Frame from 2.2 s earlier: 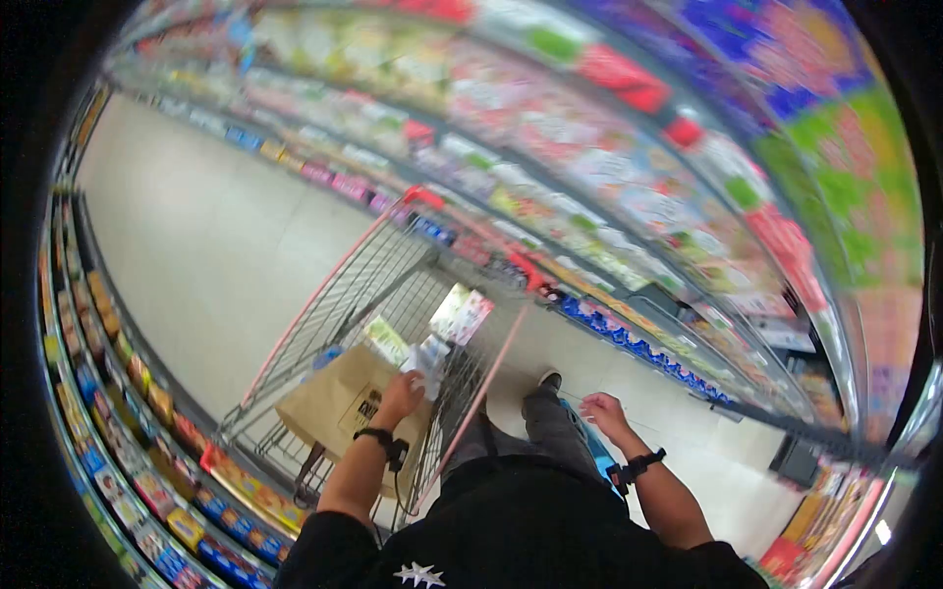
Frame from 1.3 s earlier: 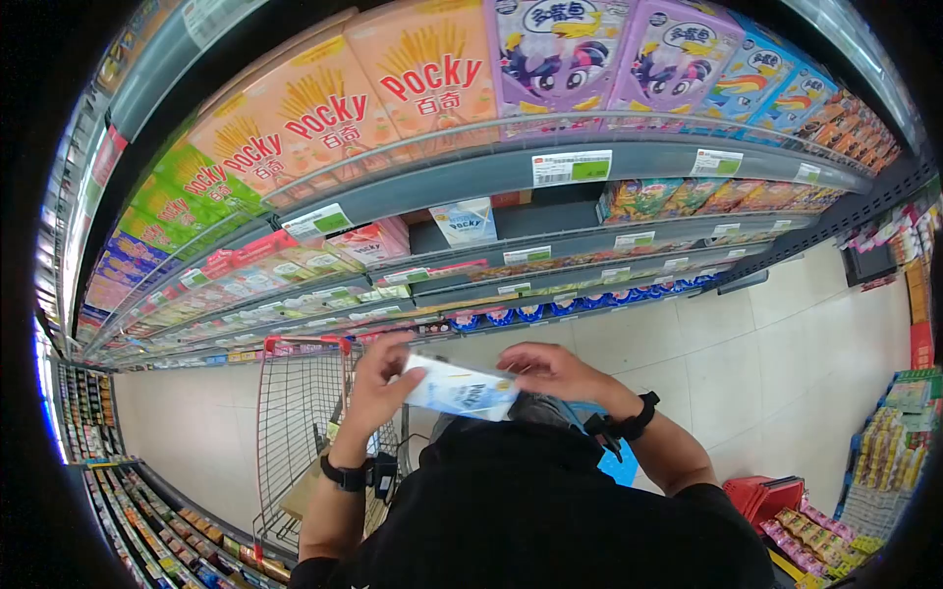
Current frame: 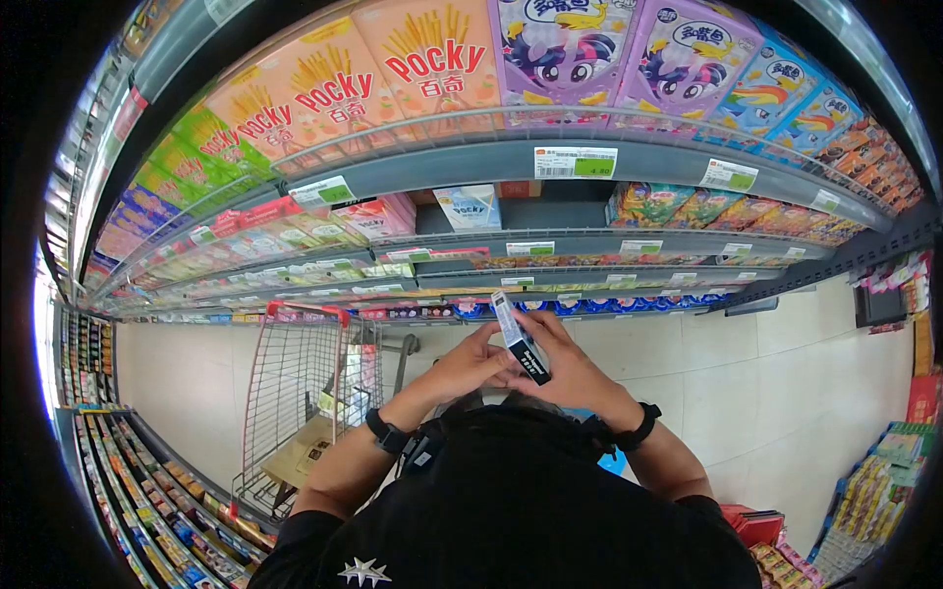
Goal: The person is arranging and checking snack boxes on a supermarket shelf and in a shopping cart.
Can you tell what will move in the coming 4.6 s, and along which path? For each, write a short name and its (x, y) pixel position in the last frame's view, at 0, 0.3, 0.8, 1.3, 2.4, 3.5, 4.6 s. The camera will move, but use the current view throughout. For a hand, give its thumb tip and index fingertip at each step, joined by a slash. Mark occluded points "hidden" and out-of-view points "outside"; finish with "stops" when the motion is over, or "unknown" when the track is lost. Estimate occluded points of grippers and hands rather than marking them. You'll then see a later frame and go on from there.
light blue Pocky box: (520, 339) (540, 327) (526, 311) (530, 316) (537, 211) (525, 210) (547, 231)
left hand: (509, 346)/(513, 327) (505, 348)/(498, 324) (514, 308)/(508, 272) (513, 296)/(501, 276) (533, 259)/(504, 203) (536, 269)/(508, 214) (231, 585)/outside
right hand: (518, 372)/(517, 308) (545, 343)/(553, 313) (557, 326)/(563, 282) (564, 309)/(560, 288) (558, 251)/(571, 206) (545, 245)/(556, 199) (505, 362)/(502, 350)

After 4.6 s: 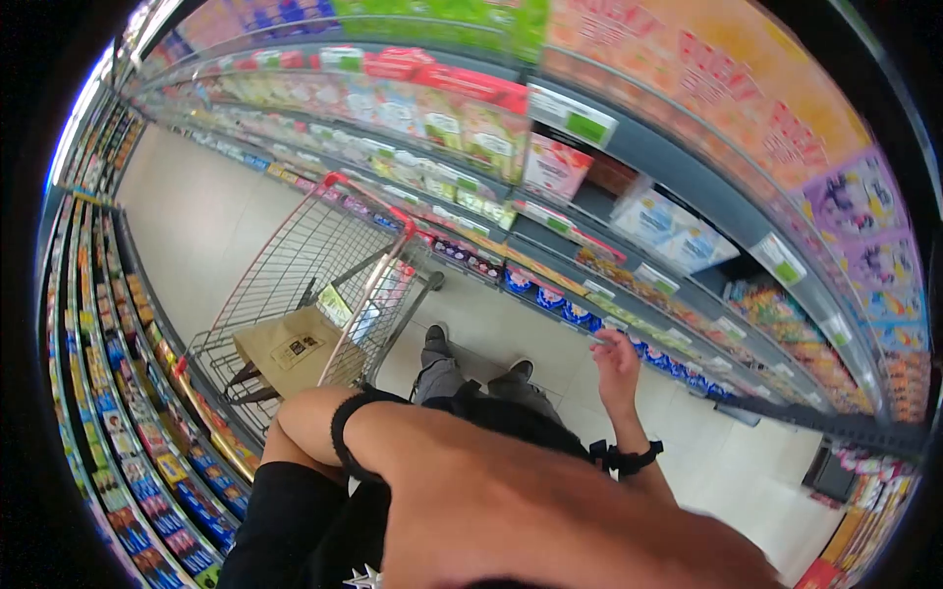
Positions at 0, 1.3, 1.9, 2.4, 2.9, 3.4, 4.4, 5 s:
pink Pocky box: (394, 268) (394, 268) (396, 269) (393, 268) (350, 235) (422, 218) (601, 277) (596, 277)
left hand: outside (368, 285)/(371, 282) (388, 290)/(392, 286) (392, 289)/(396, 287) (351, 253)/(354, 252) (388, 258)/(394, 253) (573, 238)/(581, 225) (574, 265)/(585, 238)
right hand: (597, 345)/(599, 332) (395, 312)/(398, 308) (409, 330)/(410, 324) (401, 336)/(406, 332) (393, 317)/(397, 311) (448, 257)/(464, 227) (633, 278)/(616, 262) (621, 294)/(635, 258)

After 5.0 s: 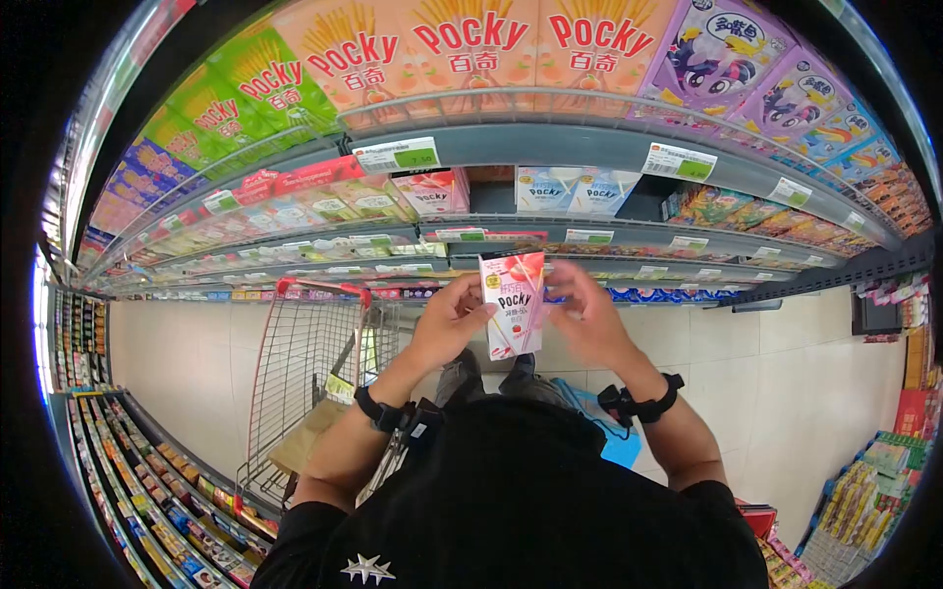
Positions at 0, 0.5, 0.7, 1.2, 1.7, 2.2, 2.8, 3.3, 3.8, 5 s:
pink Pocky box: (513, 305) (488, 244) (473, 237) (467, 226) (478, 212) (476, 219) (473, 207) (481, 209) (485, 207) (489, 213)
left hand: (492, 302)/(492, 271) (442, 258)/(440, 215) (420, 231)/(421, 183) (438, 205)/(433, 160) (443, 192)/(444, 146) (433, 206)/(437, 156) (440, 212)/(439, 160) (447, 209)/(444, 161) (466, 205)/(460, 156) (571, 190)/(571, 140)
right hand: (544, 308)/(544, 266) (507, 260)/(496, 226) (499, 249)/(486, 223) (486, 236)/(476, 212) (497, 225)/(485, 199) (496, 231)/(484, 204) (481, 199)/(471, 171) (480, 192)/(481, 172) (484, 194)/(486, 166) (601, 181)/(602, 150)

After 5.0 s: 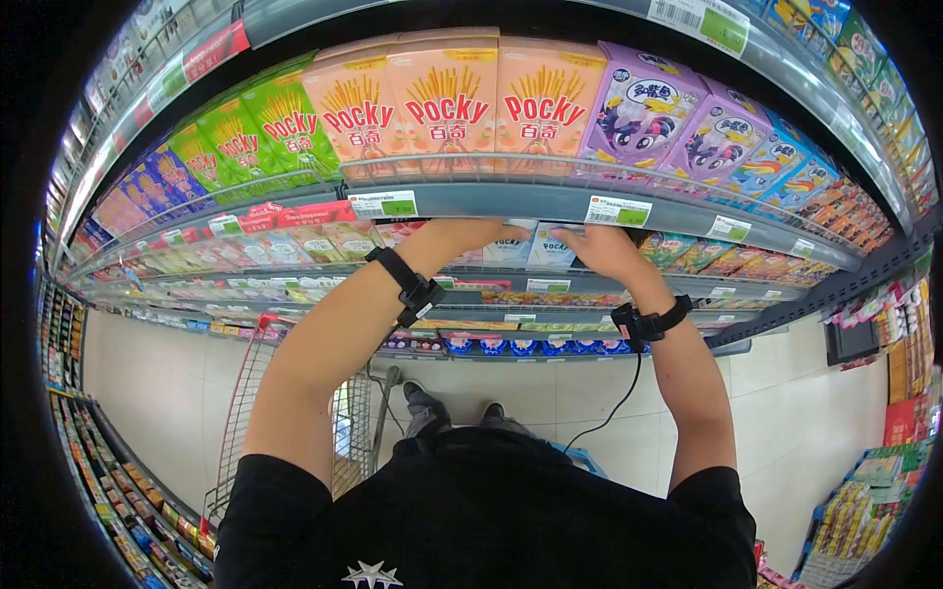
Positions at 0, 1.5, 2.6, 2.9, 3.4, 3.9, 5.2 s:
light blue Pocky box: (554, 246) (555, 268) stops
light green Pocky box: hidden (350, 403) (350, 403) (349, 406) (318, 413) (468, 412) (459, 386)
left hand: (530, 237)/(532, 194) (345, 451)/(346, 441) unknown
right hand: (555, 229)/(559, 203) (210, 451)/(197, 492) unknown

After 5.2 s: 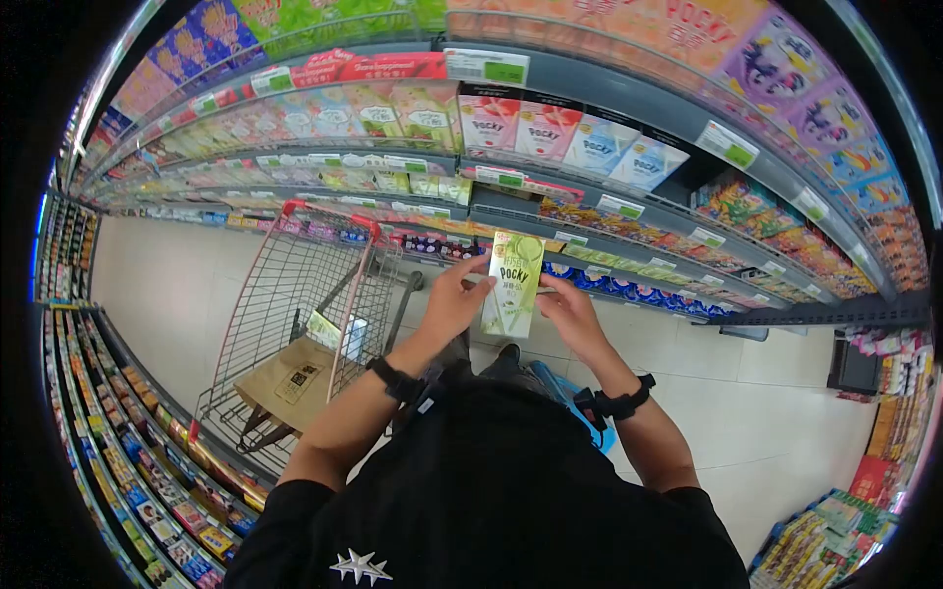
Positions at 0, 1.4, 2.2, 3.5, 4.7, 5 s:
light green Pocky box: (513, 284) (488, 223) (484, 189) stops
light green Pocky box: (324, 330) (324, 330) (324, 330) (320, 335) (308, 301) (365, 313)
left hand: (492, 278)/(489, 254) (465, 234)/(457, 205) (375, 355)/(374, 341) (331, 339)/(326, 344) (317, 311)/(317, 305) (369, 332)/(372, 317)
right hand: (537, 297)/(536, 273) (487, 228)/(503, 209) (492, 319)/(497, 297) (335, 315)/(338, 313) (321, 293)/(322, 279) (392, 313)/(386, 285)

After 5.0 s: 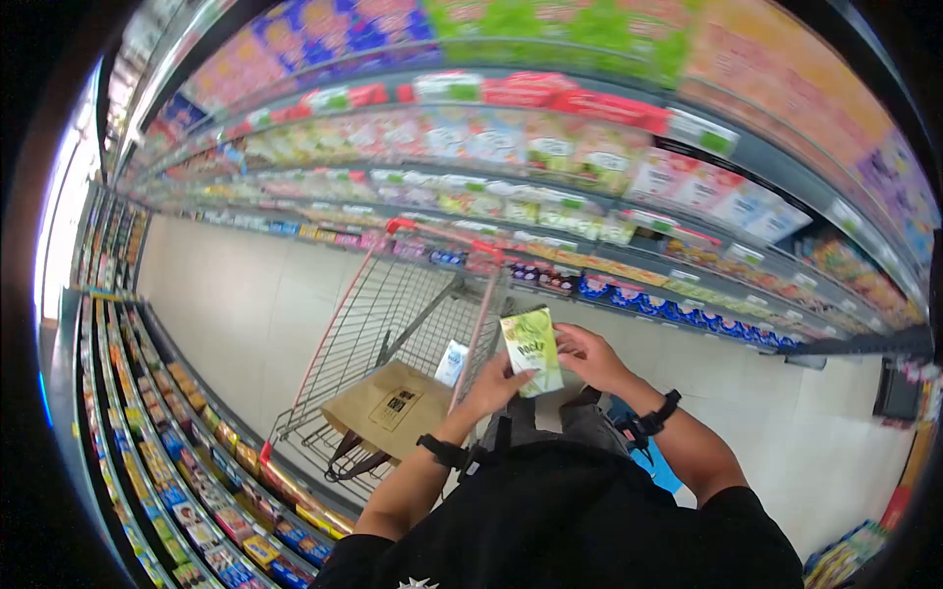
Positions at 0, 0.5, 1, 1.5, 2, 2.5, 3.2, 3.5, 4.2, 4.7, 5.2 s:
light green Pocky box: (532, 350) (698, 361) (684, 325) (624, 268) (642, 246) (653, 231) (654, 240) hidden hidden hidden hidden
left hand: (531, 369)/(530, 353) (683, 367)/(678, 330) (670, 305)/(670, 296) (605, 277)/(606, 263) (604, 239)/(611, 220) (586, 197)/(589, 178) (572, 216)/(564, 217) (575, 212)/(563, 215) (562, 219)/(560, 221) stops
right hand: (560, 351)/(552, 322) (718, 366)/(712, 346) (709, 335)/(698, 321) (642, 274)/(656, 249) (650, 251)/(659, 241) (659, 238)/(667, 228) (649, 237)/(655, 228) (641, 234)/(648, 235) (626, 228)/(637, 231) stops

